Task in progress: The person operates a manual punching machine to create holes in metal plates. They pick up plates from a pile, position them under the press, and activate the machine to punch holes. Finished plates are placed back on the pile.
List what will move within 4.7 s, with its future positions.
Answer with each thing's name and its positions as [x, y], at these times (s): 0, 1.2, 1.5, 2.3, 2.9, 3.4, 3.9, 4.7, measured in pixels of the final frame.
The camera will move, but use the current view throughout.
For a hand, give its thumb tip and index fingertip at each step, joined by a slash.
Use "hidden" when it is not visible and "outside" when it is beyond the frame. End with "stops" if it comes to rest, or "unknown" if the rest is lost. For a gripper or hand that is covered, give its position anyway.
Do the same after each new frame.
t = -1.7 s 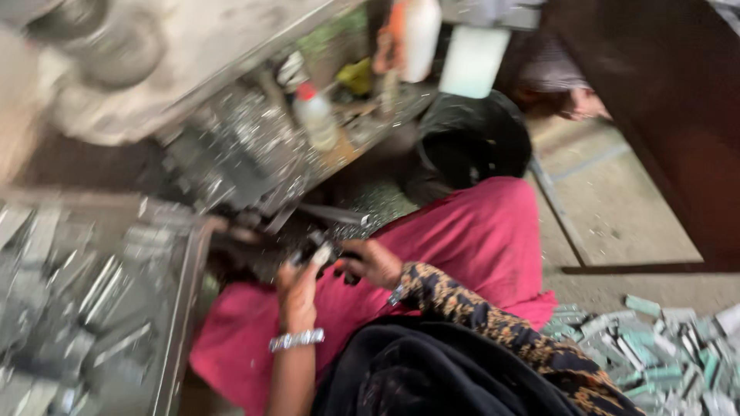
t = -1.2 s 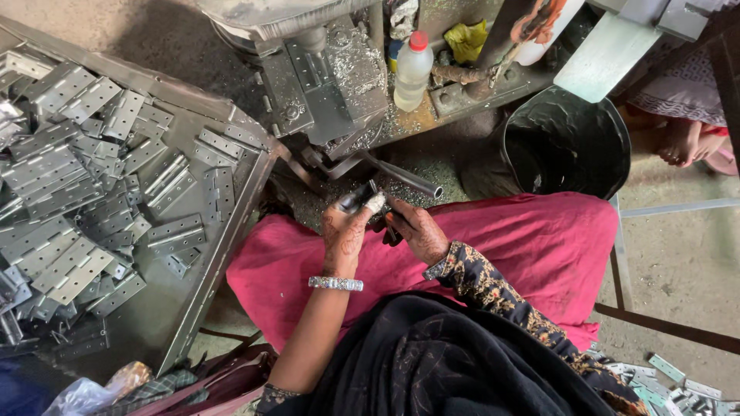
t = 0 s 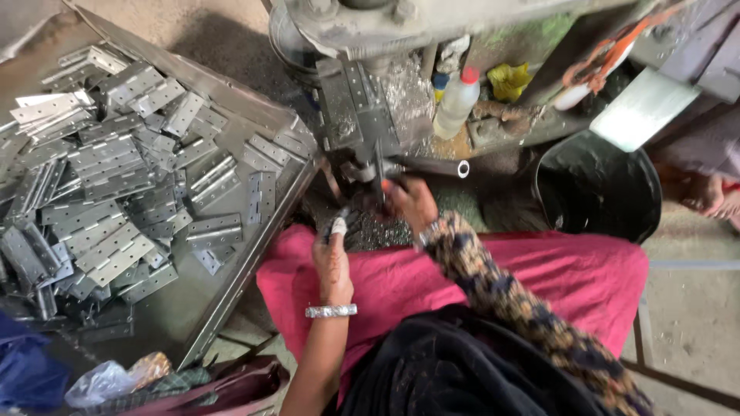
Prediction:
bent metal lever handle: [430, 166] [405, 160] [418, 180] [424, 194] [417, 198] [417, 192] [421, 182] [418, 187]
dark steel hinge plate: [379, 171] [361, 105] [359, 95] [357, 92] [353, 92] [351, 88] [352, 85] [344, 80]
left hand: [337, 223]/[341, 216] [380, 154]/[381, 129] [387, 135]/[366, 131] [383, 138]/[376, 127] [378, 124]/[364, 111] [371, 123]/[361, 113] [373, 119]/[364, 106] [367, 107]/[355, 94]
right hand: [382, 187]/[374, 184] [412, 163]/[419, 165] [437, 194]/[443, 182] [434, 210]/[450, 209] [423, 213]/[437, 205] [423, 208]/[440, 205] [426, 203]/[448, 197] [423, 205]/[442, 191]

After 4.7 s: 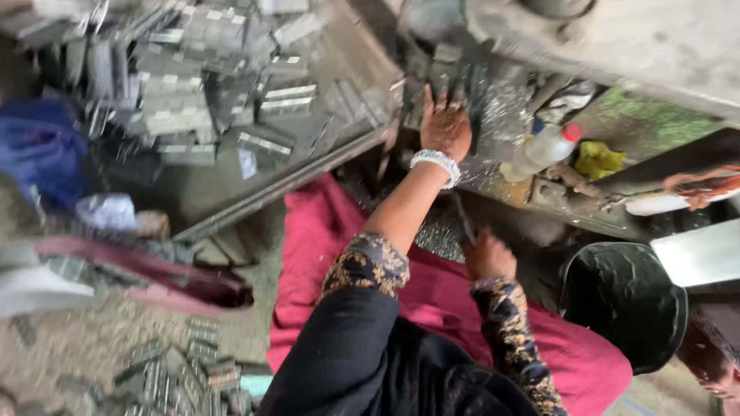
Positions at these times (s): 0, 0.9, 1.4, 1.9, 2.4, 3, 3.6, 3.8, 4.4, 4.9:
bent metal lever handle: [462, 217] [482, 197] [464, 209] [464, 227] [465, 223] [469, 215] [464, 200] [459, 201] [460, 205] [465, 200]
perforated steel hinge plate: [320, 133] [320, 133] [320, 133] [320, 133] [320, 133] [320, 133] [328, 126] [314, 122] [319, 117] [311, 119]
left hand: [463, 122]/[459, 104] [460, 147]/[459, 137] [465, 148]/[457, 123] [463, 149]/[461, 128] [465, 139]/[467, 119] [468, 118]/[465, 101] [337, 141]/[326, 127] [313, 130]/[300, 114] [316, 127]/[301, 122] [309, 130]/[289, 110]
right hand: [460, 236]/[483, 233] [481, 198]/[497, 192] [470, 230]/[490, 221] [462, 238]/[479, 240] [461, 237]/[481, 231] [465, 232]/[487, 229] [469, 214]/[481, 206] [468, 215]/[478, 207] [467, 218]/[476, 208] [471, 216]/[483, 203]

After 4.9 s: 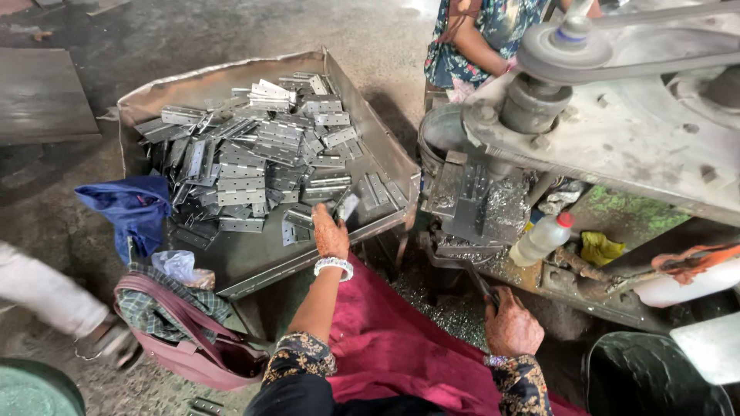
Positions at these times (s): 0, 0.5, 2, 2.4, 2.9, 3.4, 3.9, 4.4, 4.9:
bent metal lever handle: [481, 285] [478, 282] [482, 256] [487, 258] [497, 297] [487, 287] [489, 300] [490, 303] [487, 311]
perforated steel hinge plate: [346, 208] [355, 204] [349, 197] [350, 198] [359, 202] [366, 206] [482, 191] [476, 198] [476, 203]
left hand: [342, 217]/[327, 201] [349, 229]/[353, 204] [341, 222]/[345, 200] [344, 222]/[349, 200] [354, 225]/[357, 208] [364, 213]/[365, 215] [472, 243]/[475, 227] [484, 239]/[474, 222] [476, 248]/[468, 231]
right hand: [488, 302]/[498, 290] [475, 312]/[488, 295] [475, 281]/[482, 267] [505, 269]/[504, 252] [510, 326]/[511, 302] [500, 315]/[507, 298] [502, 324]/[505, 317] [493, 324]/[507, 326] [481, 328]/[498, 336]

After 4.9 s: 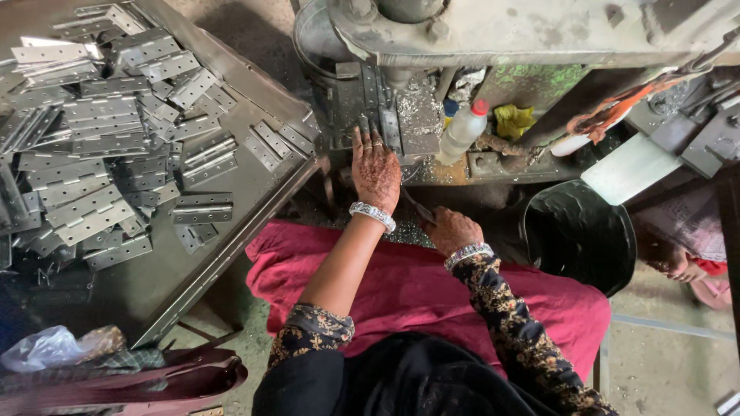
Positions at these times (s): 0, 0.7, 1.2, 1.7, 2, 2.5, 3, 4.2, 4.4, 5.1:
bent metal lever handle: [421, 210] [415, 218] [410, 210] [405, 209] [402, 221] [397, 199] [408, 202] [413, 208] [413, 229] [417, 215]
perforated steel hinge plate: [375, 106] [371, 103] [369, 106] [364, 97] [362, 101] [371, 107] [373, 134] [371, 106] [369, 106] [374, 96]
left hand: [391, 155]/[378, 139] [380, 140]/[373, 129] [372, 133]/[369, 116] [368, 128]/[365, 111] [370, 129]/[364, 110] [370, 145]/[371, 127] [386, 176]/[372, 154] [378, 136]/[371, 127] [376, 136]/[369, 124] [379, 136]/[374, 117]
right hand: [421, 228]/[437, 228] [418, 234]/[431, 231] [415, 232]/[431, 231] [410, 228]/[422, 226] [412, 237]/[420, 232] [411, 215]/[417, 204] [417, 213]/[426, 210] [416, 228]/[433, 224] [413, 239]/[428, 237] [420, 234]/[434, 226]

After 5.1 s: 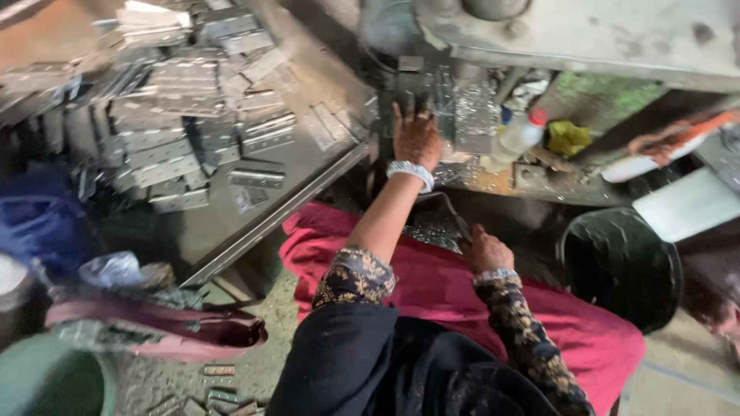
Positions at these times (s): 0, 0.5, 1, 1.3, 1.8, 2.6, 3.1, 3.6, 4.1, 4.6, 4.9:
bent metal lever handle: [458, 220] [457, 187] [460, 194] [458, 193] [455, 202] [450, 227] [453, 225] [455, 214] [458, 199] [458, 201] [453, 231]
shiny steel hinge plate: [266, 132] [275, 125] [292, 142] [347, 133] [430, 110] [435, 107] [430, 105] [432, 98] [454, 105] [436, 104] [435, 109]
left hand: [434, 135]/[432, 115] [287, 136]/[264, 105] [296, 157]/[289, 142] [334, 149]/[343, 132] [434, 155]/[425, 142] [432, 142]/[428, 125] [427, 133]/[424, 126] [433, 136]/[426, 120] [449, 133]/[447, 127] [439, 141]/[430, 128] [439, 146]/[430, 131]
right hand: [458, 239]/[474, 233] [472, 196]/[484, 193] [469, 200]/[484, 195] [462, 200]/[474, 194] [458, 217]/[470, 214] [450, 241]/[465, 240] [450, 242]/[469, 243] [453, 234]/[467, 227] [454, 213]/[471, 206] [456, 223]/[474, 218] [449, 242]/[465, 243]

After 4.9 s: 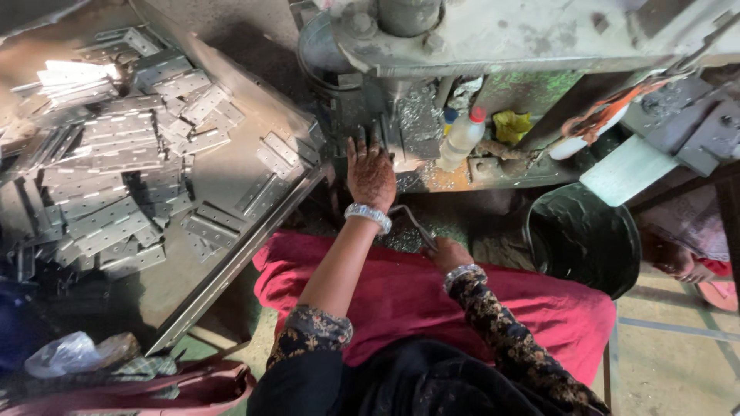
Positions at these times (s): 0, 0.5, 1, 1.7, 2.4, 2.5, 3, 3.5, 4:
bent metal lever handle: [422, 232] [421, 226] [420, 216] [398, 186] [402, 196] [402, 196] [407, 178] [417, 201] [420, 208]
shiny steel hinge plate: [377, 121] [378, 111] [375, 103] [371, 111] [371, 111] [371, 111] [371, 111] hidden hidden
perforated steel hinge plate: [259, 195] [259, 195] [259, 195] [254, 183] [247, 177] [253, 179] [360, 153] [372, 113] [371, 115]
left hand: [392, 154]/[381, 140] [388, 147]/[378, 131] [385, 140]/[378, 132] [281, 184]/[264, 169] [272, 197]/[259, 171] [268, 195]/[260, 174] [361, 156]/[349, 158] [389, 157]/[377, 136] [389, 149]/[380, 136]
right hand: [421, 244]/[437, 241] [420, 239]/[437, 239] [426, 240]/[442, 237] [423, 224]/[420, 186] [433, 404]/[391, 363] outside/[365, 381] [425, 191]/[432, 195] [428, 219]/[437, 216] [422, 232]/[441, 231]

